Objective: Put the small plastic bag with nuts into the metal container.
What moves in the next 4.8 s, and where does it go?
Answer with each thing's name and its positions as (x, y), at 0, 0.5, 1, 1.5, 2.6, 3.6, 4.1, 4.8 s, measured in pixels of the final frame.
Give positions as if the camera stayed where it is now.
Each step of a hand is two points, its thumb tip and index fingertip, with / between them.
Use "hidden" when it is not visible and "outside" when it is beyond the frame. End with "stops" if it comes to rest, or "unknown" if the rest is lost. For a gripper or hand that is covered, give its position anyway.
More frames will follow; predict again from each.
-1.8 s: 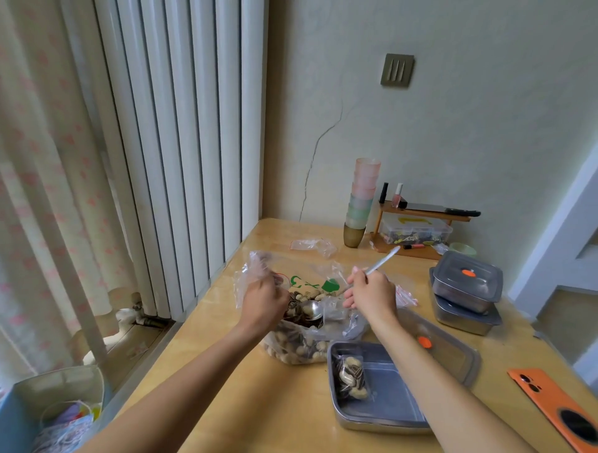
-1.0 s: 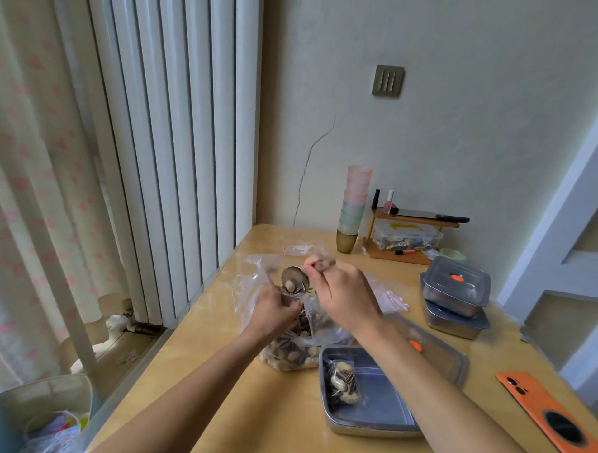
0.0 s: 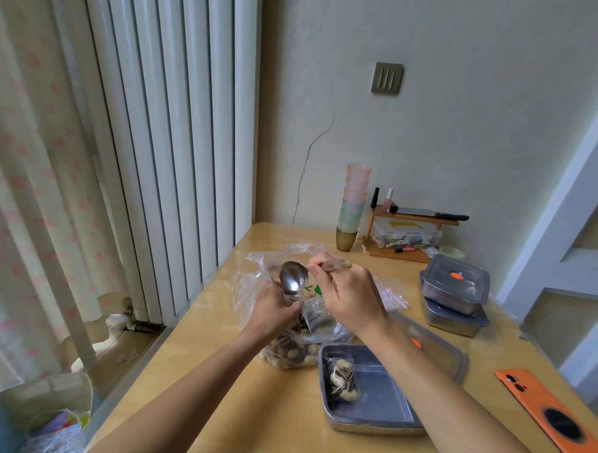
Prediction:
metal spoon: (307, 272) (349, 286) (364, 293) (379, 301) stops
small clear zip bag of nuts and seeds: (289, 302) (290, 301) (301, 312) (303, 317) (303, 312) (311, 314) stops
left hand: (301, 302)/(291, 292) (301, 298)/(293, 298) (313, 306)/(304, 301) (299, 313)/(299, 311) (296, 300)/(301, 281) (315, 290)/(314, 284) (316, 290)/(311, 285) (321, 287)/(314, 282)
right hand: (317, 258)/(315, 270) (351, 273)/(343, 288) (334, 288)/(332, 310) (308, 309)/(304, 307) (312, 304)/(313, 306) (322, 291)/(329, 286) (325, 297)/(323, 300) (328, 293)/(327, 297)

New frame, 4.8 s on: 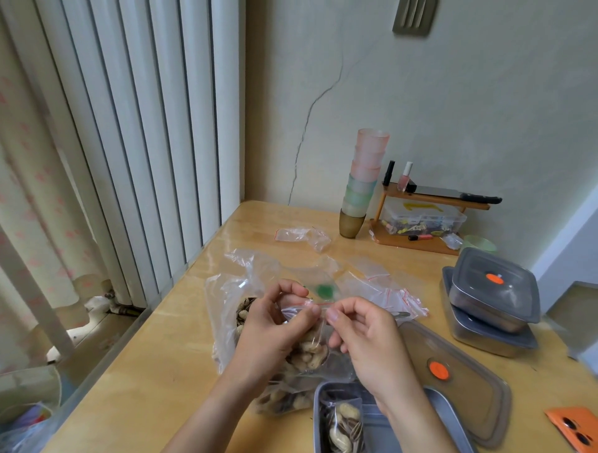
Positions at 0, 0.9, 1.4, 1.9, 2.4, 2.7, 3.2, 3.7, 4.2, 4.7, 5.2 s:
left hand: (319, 306)/(309, 297) (324, 315)/(312, 297) (320, 315)/(308, 303) (317, 312)/(307, 292) (320, 317)/(313, 299) (320, 318)/(311, 301) (313, 313)/(306, 296) (314, 316)/(310, 302) (314, 320)/(306, 307) (310, 311)/(305, 299) (309, 304)/(316, 312)
right hand: (329, 310)/(327, 316) (324, 314)/(328, 325) (325, 315)/(330, 324) (328, 312)/(328, 319) (322, 317)/(323, 323) (322, 317)/(321, 323) (328, 314)/(330, 321) (324, 317)/(325, 321) (319, 321)/(320, 319) (319, 315)/(322, 325) (323, 315)/(324, 322)

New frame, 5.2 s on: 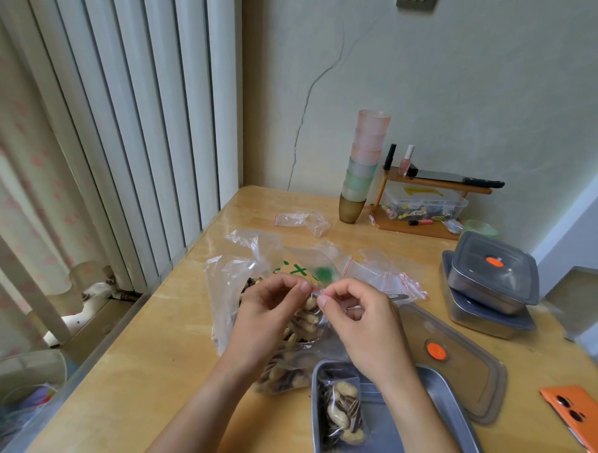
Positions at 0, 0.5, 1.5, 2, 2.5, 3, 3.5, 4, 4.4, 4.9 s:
left hand: (307, 285)/(314, 293) (310, 288)/(316, 295) (310, 294)/(310, 297) (323, 302)/(317, 296) (325, 311)/(320, 298) (320, 306)/(316, 295) (317, 295)/(315, 298) (309, 293)/(309, 307) (310, 295)/(311, 307) (314, 293)/(317, 307)
right hand: (321, 296)/(322, 303) (326, 297)/(331, 307) (322, 301)/(324, 307) (330, 293)/(329, 295) (330, 290)/(327, 298) (326, 298)/(325, 304) (321, 300)/(322, 308) (320, 304)/(319, 311) stops

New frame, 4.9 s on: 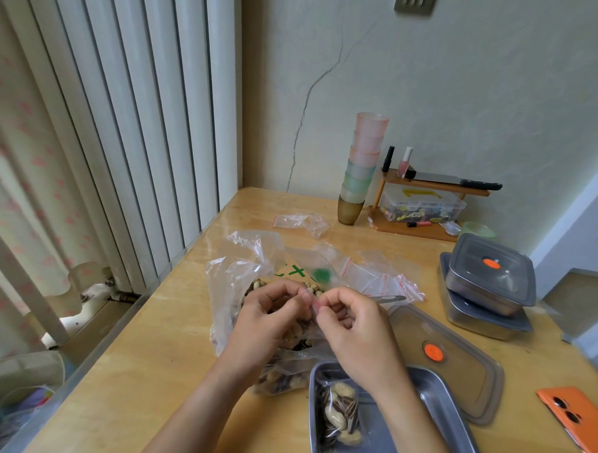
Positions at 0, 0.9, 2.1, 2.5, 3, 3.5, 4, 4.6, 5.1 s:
small clear zip bag of nuts and seeds: (301, 326) (301, 326) (302, 329) (303, 329) (306, 326) (305, 322) (310, 318) (304, 323) (310, 317)
left hand: (311, 294)/(314, 308) (310, 296)/(309, 306) (312, 304)/(312, 310) (313, 302)/(309, 306) (311, 295)/(312, 301) (308, 296)/(314, 300) (300, 294)/(307, 295) (302, 292)/(306, 301) (304, 288)/(302, 298)
right hand: (315, 307)/(314, 316) (316, 308)/(316, 318) (318, 312)/(324, 319) (322, 308)/(326, 315) (319, 302)/(320, 311) (324, 302)/(328, 315) (334, 295)/(333, 304) (319, 298)/(321, 307) (326, 293)/(328, 301)

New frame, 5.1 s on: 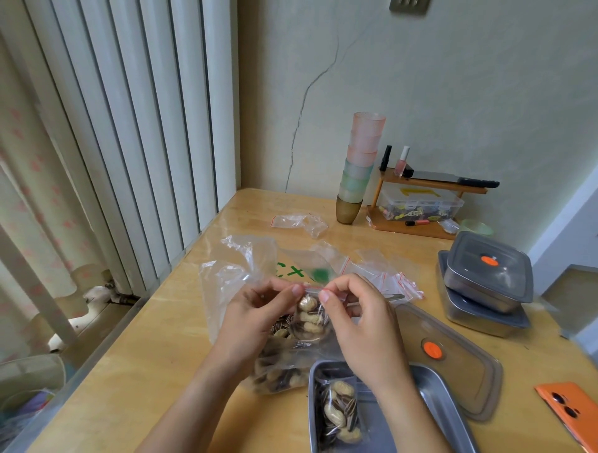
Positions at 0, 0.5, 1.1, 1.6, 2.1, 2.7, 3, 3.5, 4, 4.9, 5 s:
small clear zip bag of nuts and seeds: (309, 317) (306, 315) (317, 310) (353, 364) (360, 393) stops
small empty clear zip bag: hidden hidden hidden hidden hidden hidden (380, 285) (357, 274) (350, 276) (316, 314) (305, 316)
left hand: (302, 287)/(301, 298) (303, 285)/(307, 294) (303, 275)/(304, 272) (365, 364)/(351, 341) outside/(358, 356) (374, 428)/(361, 350) (371, 360)/(353, 340) (331, 343)/(335, 308) (334, 351)/(340, 317) (323, 319)/(310, 310) (308, 315)/(297, 303)
right hand: (324, 292)/(327, 300) (321, 289)/(319, 294) (302, 331)/(310, 294) (357, 380)/(366, 349) (361, 408)/(362, 386) (365, 380)/(380, 387) (426, 290)/(414, 298) (360, 261)/(351, 264) (349, 263)/(347, 264) (310, 290)/(309, 291) (303, 298)/(300, 293)

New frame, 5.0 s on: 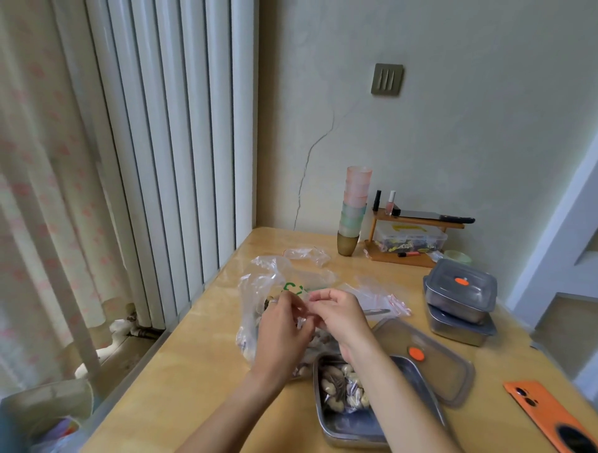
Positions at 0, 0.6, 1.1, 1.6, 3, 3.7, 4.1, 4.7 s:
left hand: (313, 317)/(305, 307) (304, 314)/(310, 312) (294, 314)/(305, 317) (301, 315)/(304, 321) (283, 313)/(291, 314) (296, 303)/(297, 301) (307, 300)/(313, 295) (318, 335)/(313, 321)
right hand: (309, 305)/(307, 301) (304, 297)/(305, 311) (303, 305)/(305, 322) (306, 305)/(307, 316) (320, 311)/(317, 303) (302, 325)/(300, 319) (309, 327)/(303, 322) (335, 334)/(307, 325)

